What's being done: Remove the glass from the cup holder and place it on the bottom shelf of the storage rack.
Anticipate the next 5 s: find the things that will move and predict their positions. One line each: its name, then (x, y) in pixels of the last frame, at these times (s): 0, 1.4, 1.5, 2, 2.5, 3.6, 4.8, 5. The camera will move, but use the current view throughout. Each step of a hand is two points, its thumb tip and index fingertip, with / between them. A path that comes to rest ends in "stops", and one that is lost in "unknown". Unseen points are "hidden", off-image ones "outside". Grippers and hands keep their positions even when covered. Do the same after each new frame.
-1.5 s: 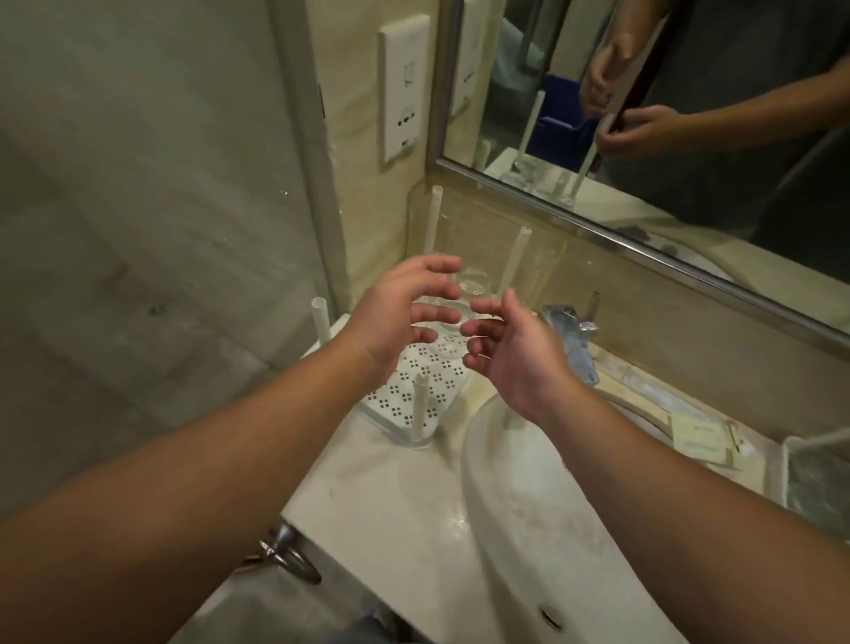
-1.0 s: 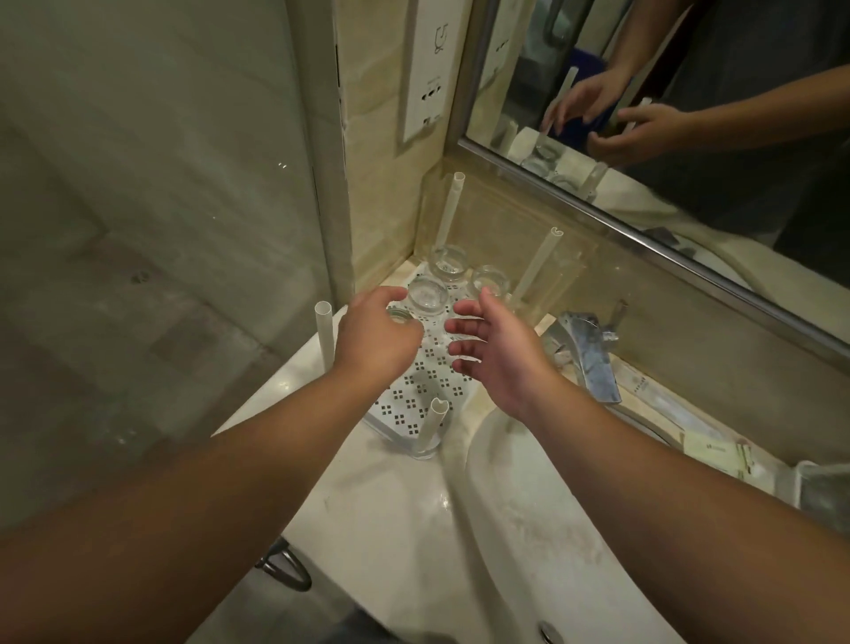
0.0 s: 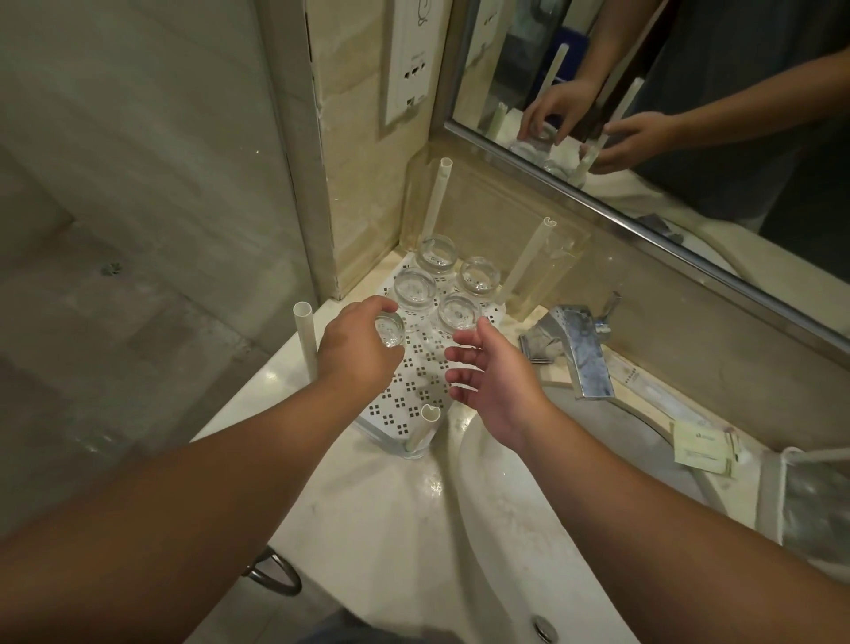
clear drinking glass: (386, 332) (473, 306) (473, 315) (476, 284) (522, 320) outside outside outside
left hand: (397, 343)/(395, 306) (483, 338)/(479, 244) (475, 348)/(479, 248) (493, 351)/(471, 279) (540, 393)/(518, 299) outside outside outside
right hand: (475, 318)/(449, 340) (503, 266)/(492, 256) (498, 272)/(493, 253) (423, 331)/(465, 203) (475, 410)/(585, 207) outside outside outside

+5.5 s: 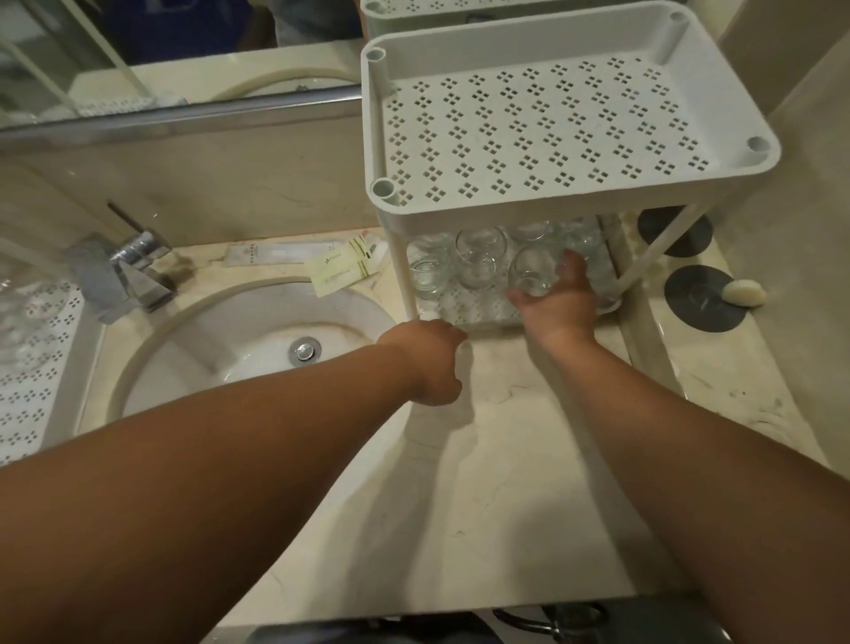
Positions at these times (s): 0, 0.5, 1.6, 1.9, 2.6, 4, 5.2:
clear drinking glass: (537, 272) (536, 268) (531, 254) stops
left hand: (452, 375)/(463, 328) (450, 376)/(466, 327) (449, 374)/(464, 323) (449, 379)/(466, 327) (355, 377)/(361, 339) outside outside
right hand: (510, 287)/(557, 252) (517, 288)/(560, 251) (513, 276)/(518, 286) (510, 291)/(509, 297) (417, 345)/(411, 333) outside outside

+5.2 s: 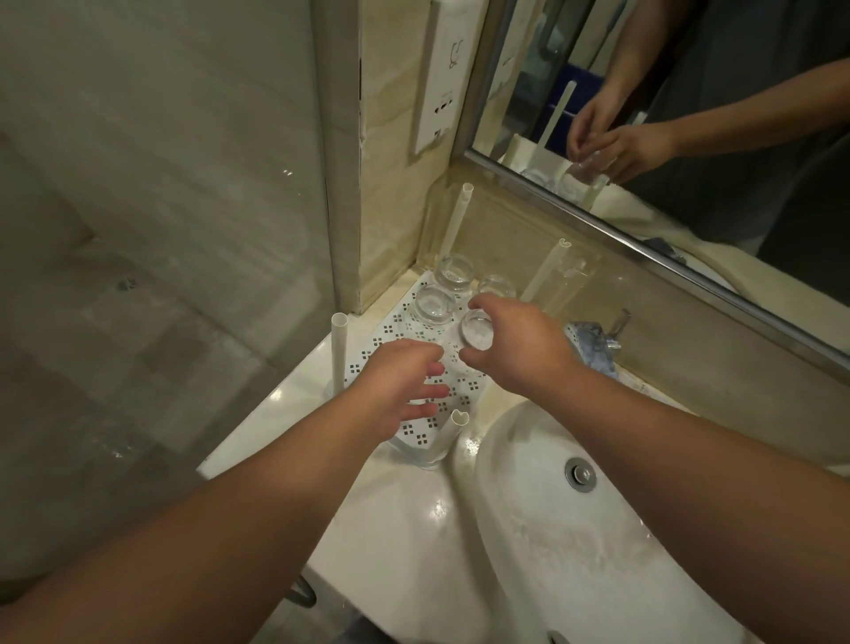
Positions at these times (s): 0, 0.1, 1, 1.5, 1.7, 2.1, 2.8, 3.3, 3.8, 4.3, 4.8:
clear drinking glass: (479, 332) (482, 320) (506, 270) (523, 268) (532, 288) (581, 339) (820, 523) outside outside outside outside
left hand: (440, 352)/(440, 354) (441, 350)/(448, 358) (479, 201)/(509, 319) (583, 222)/(546, 281) (599, 270)/(551, 284) (645, 368)/(586, 305) outside/(844, 498) outside outside outside outside
right hand: (457, 348)/(470, 302) (460, 334)/(473, 287) (496, 310)/(499, 234) (516, 355)/(539, 291) (556, 352)/(596, 288) (577, 413)/(698, 317) (814, 584)/outside outside outside outside outside

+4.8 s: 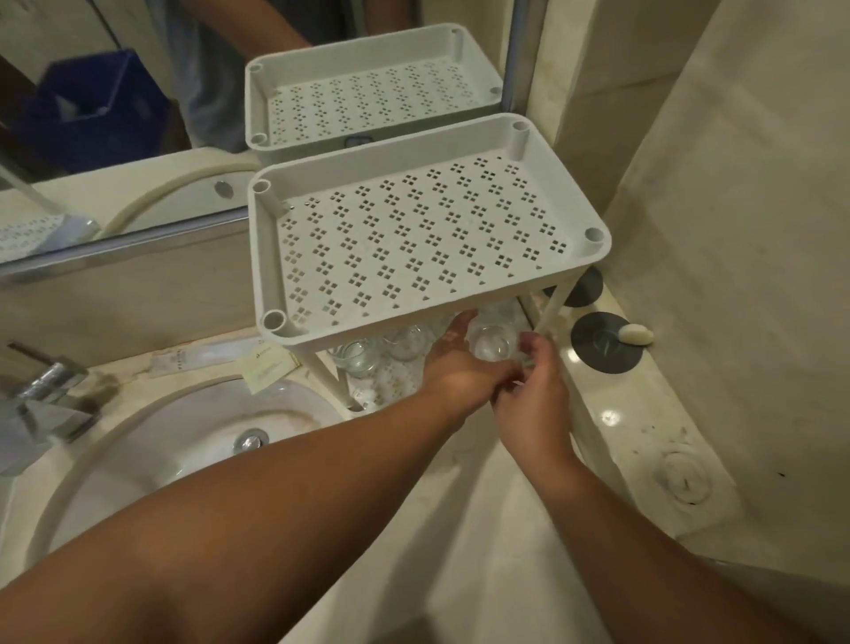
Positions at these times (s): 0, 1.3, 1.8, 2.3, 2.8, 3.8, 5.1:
left hand: (522, 360)/(475, 305) (508, 360)/(485, 301) (420, 395)/(405, 356) (237, 459)/(235, 432) outside outside outside
right hand: (493, 375)/(517, 336) (519, 352)/(527, 336) (439, 410)/(460, 367) (276, 475)/(284, 423) (10, 550)/outside outside outside

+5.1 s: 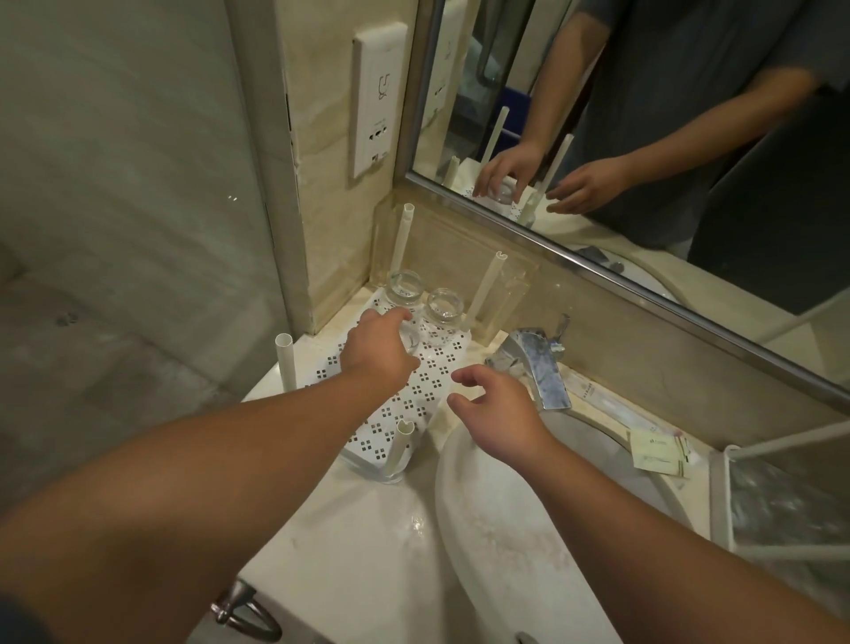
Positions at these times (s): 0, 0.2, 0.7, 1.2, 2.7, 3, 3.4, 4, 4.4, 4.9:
clear drinking glass: (404, 339) (427, 320) (500, 338) (513, 354) (730, 513) (831, 591) outside outside outside outside
left hand: (418, 359)/(408, 315) (446, 338)/(431, 288) (529, 355)/(525, 277) (528, 376)/(522, 289) (703, 560)/(711, 467) (800, 631)/(822, 544) outside outside outside outside
right hand: (450, 392)/(449, 375) (463, 372)/(465, 368) (515, 348)/(465, 340) (539, 361)/(506, 363) (706, 512)/(754, 453) (801, 586)/outside outside outside outside (847, 610)/outside

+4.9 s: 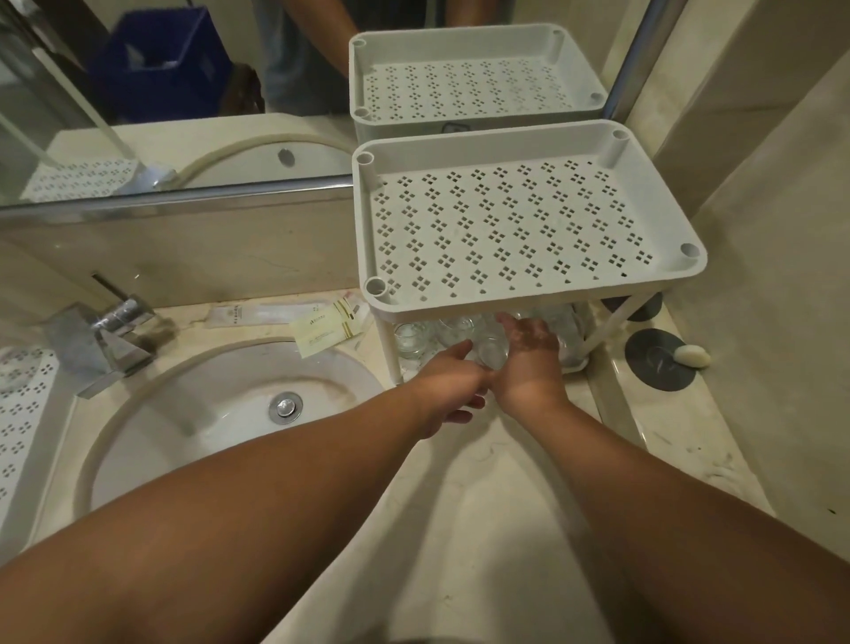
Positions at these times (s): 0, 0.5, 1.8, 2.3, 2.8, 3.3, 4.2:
left hand: (493, 388)/(474, 342) (493, 379)/(467, 343) (195, 454)/(206, 404) outside outside outside outside
right hand: (481, 365)/(499, 312) (490, 367)/(493, 316) (260, 448)/(260, 400) (9, 457)/outside outside outside outside

